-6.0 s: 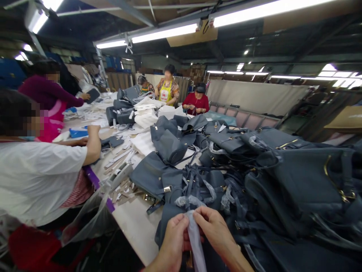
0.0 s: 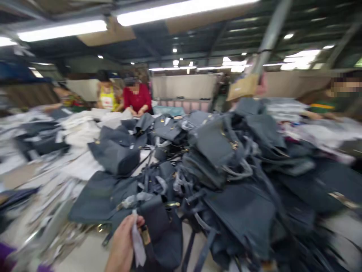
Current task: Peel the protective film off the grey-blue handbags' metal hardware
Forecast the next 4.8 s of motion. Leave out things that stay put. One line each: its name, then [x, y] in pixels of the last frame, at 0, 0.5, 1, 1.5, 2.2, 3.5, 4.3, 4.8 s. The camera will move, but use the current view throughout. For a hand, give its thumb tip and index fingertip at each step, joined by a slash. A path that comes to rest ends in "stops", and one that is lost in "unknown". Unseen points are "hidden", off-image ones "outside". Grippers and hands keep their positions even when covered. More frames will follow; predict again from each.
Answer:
grey-blue handbag: [153, 234] [144, 228] [149, 231] [148, 239] [146, 238] [150, 243] [151, 252] [153, 246]
translucent protective film strip: [137, 242] [144, 230] [145, 229] [145, 251] [140, 252] [142, 254] [137, 263] [140, 259]
left hand: [136, 212]/[138, 218] [143, 215]/[148, 226] [143, 223]/[140, 216] [142, 225]/[145, 228] [135, 224]/[134, 234] [136, 225]/[139, 231] [140, 224]/[139, 227] [140, 223]/[140, 230]

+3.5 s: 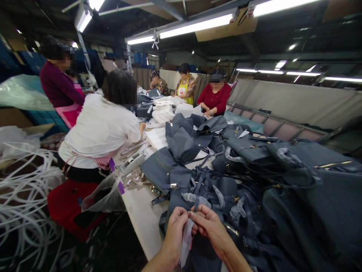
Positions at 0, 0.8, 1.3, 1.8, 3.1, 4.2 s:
grey-blue handbag: [197, 238] [196, 246] [198, 243] [194, 240] [196, 242] [191, 232]
translucent protective film strip: [187, 239] [182, 241] [184, 241] [187, 241] [182, 244] [190, 237]
left hand: [190, 211]/[187, 217] [194, 214]/[188, 214] [195, 213]/[189, 218] [193, 217]/[188, 217] [193, 216]/[188, 219] [195, 238]/[186, 238]
right hand: [190, 211]/[191, 214] [198, 210]/[189, 213] [194, 214]/[195, 222] [193, 214]/[193, 223] [196, 223]/[190, 222] [200, 210]/[191, 218]

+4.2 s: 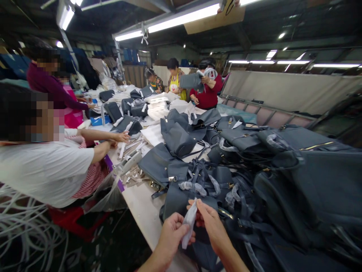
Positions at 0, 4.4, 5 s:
grey-blue handbag: [189, 219] [190, 176] [190, 176]
grey-blue handbag: [160, 165] [192, 211] [196, 222]
left hand: [193, 224]/[185, 225] [174, 227]/[175, 227] [181, 222]/[185, 218]
right hand: [197, 198]/[189, 207] [219, 197]/[212, 187] [219, 232]/[215, 235]

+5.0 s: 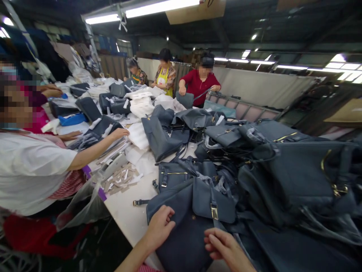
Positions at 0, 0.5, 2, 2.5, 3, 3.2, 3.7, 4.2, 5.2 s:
grey-blue handbag: [187, 223] [185, 218] [182, 215] [184, 216] [178, 212] [178, 212] [181, 214] [187, 211] [179, 221]
left hand: [171, 225]/[175, 219] [160, 218]/[165, 213] [193, 240]/[193, 246] [186, 210]/[192, 211] unknown

